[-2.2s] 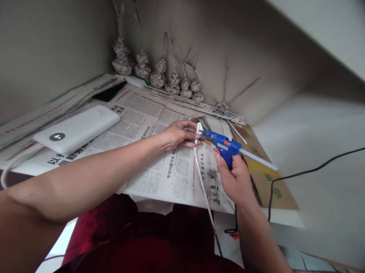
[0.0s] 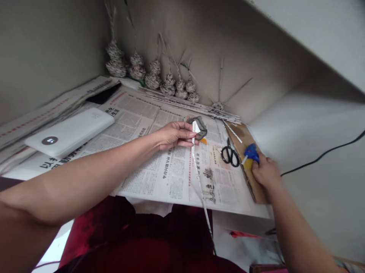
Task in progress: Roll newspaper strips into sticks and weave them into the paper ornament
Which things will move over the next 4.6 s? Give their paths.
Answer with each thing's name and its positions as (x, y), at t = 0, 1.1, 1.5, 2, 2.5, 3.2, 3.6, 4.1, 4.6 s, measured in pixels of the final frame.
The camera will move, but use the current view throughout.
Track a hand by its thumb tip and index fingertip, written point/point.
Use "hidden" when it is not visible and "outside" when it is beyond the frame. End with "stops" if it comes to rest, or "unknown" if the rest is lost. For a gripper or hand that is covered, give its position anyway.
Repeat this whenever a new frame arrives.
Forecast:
rolled newspaper stick: (201, 187) (204, 177) (208, 175) (208, 173) (205, 173) stops
left hand: (195, 135)/(195, 131) (189, 127)/(190, 123) (189, 128)/(190, 124) (189, 126)/(189, 123) (188, 124)/(187, 122) (187, 122)/(185, 123) (187, 121)/(186, 122) stops
right hand: (255, 160)/(259, 151) (188, 140)/(188, 145) (192, 138)/(187, 145) (192, 137)/(187, 144) (193, 137)/(187, 144) (191, 139)/(187, 145) (193, 139)/(190, 147) (194, 139)/(198, 149) (192, 138)/(187, 145)

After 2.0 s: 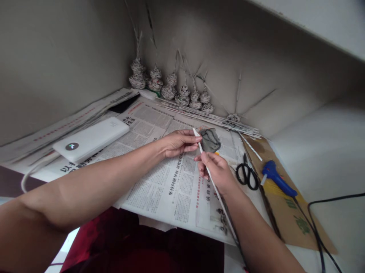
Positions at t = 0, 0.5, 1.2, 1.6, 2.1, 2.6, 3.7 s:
left hand: (200, 140)/(201, 137) (199, 138)/(198, 136) (198, 136)/(196, 136) (199, 135)/(198, 136) (198, 136)/(201, 135) (197, 134)/(199, 134) (202, 141)/(200, 139)
right hand: (203, 153)/(197, 160) (204, 153)/(196, 160) (201, 155)/(197, 161) (203, 155)/(200, 164) (205, 155)/(208, 168) (203, 154)/(197, 161) (198, 158)/(198, 165)

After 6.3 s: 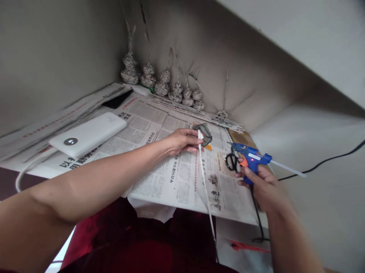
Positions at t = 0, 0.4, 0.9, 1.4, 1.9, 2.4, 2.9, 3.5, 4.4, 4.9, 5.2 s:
rolled newspaper stick: (206, 194) (207, 196) (207, 195) (207, 196) (207, 196) (208, 196) (207, 197) (208, 189) (212, 184) stops
blue hot glue gun: (252, 158) (237, 160) (229, 161) (228, 164) (226, 164) (245, 164) (263, 166) (258, 163) stops
left hand: (202, 142)/(203, 137) (205, 146)/(205, 139) (205, 147)/(206, 140) (205, 146)/(207, 139) (205, 147)/(208, 139) (206, 146)/(206, 139) (205, 147)/(205, 142) (199, 139)/(199, 135) (197, 137)/(197, 133) (196, 134)/(196, 131) (196, 133)/(194, 131)
right hand: (245, 169)/(242, 164) (227, 172)/(224, 170) (223, 172)/(222, 168) (224, 175)/(224, 165) (223, 176)/(223, 164) (244, 173)/(247, 164) (267, 172)/(271, 165) (195, 153)/(197, 157) (200, 148)/(196, 156) (199, 148)/(196, 159) (199, 149)/(195, 159)

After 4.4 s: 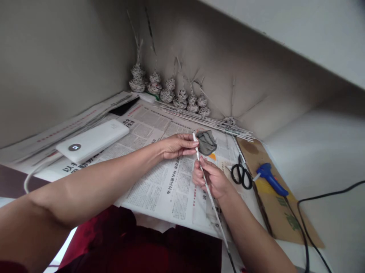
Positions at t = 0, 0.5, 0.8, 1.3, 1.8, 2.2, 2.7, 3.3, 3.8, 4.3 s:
rolled newspaper stick: (212, 199) (212, 198) (213, 199) (216, 200) (208, 196) (209, 199) (207, 193) (201, 183) (237, 185) (211, 119)
left hand: (198, 146)/(198, 142) (197, 143)/(197, 139) (196, 141)/(195, 139) (194, 139)/(195, 138) (192, 134)/(192, 134) (191, 131)/(195, 132) (188, 126)/(189, 128) (189, 129)/(188, 128) (195, 141)/(191, 145) (195, 148)/(192, 150)
right hand: (200, 158)/(196, 167) (199, 158)/(195, 169) (199, 159)/(195, 169) (203, 159)/(198, 169) (200, 160)/(192, 168) (202, 159)/(195, 167) (200, 165)/(192, 173) (199, 173)/(198, 185) (246, 153)/(245, 157) (225, 113)/(217, 114)

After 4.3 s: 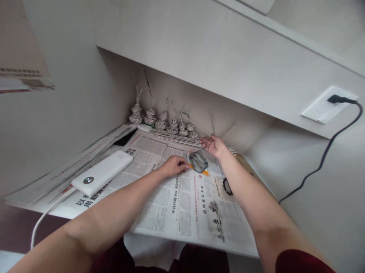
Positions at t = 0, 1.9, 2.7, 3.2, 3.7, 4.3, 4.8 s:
left hand: (191, 167)/(188, 169) (119, 143)/(109, 140) (164, 146)/(157, 149) (200, 165)/(198, 162) (196, 164)/(194, 164) (178, 150)/(171, 148) (120, 140)/(115, 135)
right hand: (209, 136)/(203, 138) (194, 164)/(190, 171) (202, 160)/(197, 170) unknown

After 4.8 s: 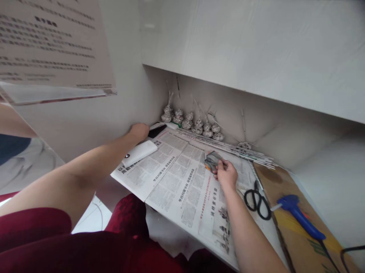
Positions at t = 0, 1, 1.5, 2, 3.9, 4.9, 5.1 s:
long flat newspaper strip: hidden (201, 151) (217, 174) (210, 181) (198, 180) (197, 175) (203, 181)
left hand: (151, 133)/(148, 129) (253, 156)/(255, 156) (264, 214)/(268, 215) (241, 220)/(240, 230) (171, 267)/(180, 260) (206, 155)/(207, 155) (215, 161)/(216, 162)
right hand: (219, 160)/(219, 160) (212, 162)/(212, 161) (210, 165)/(209, 158) (208, 165)/(203, 159) (203, 170)/(201, 158) (215, 163)/(222, 150) (216, 165)/(217, 158)

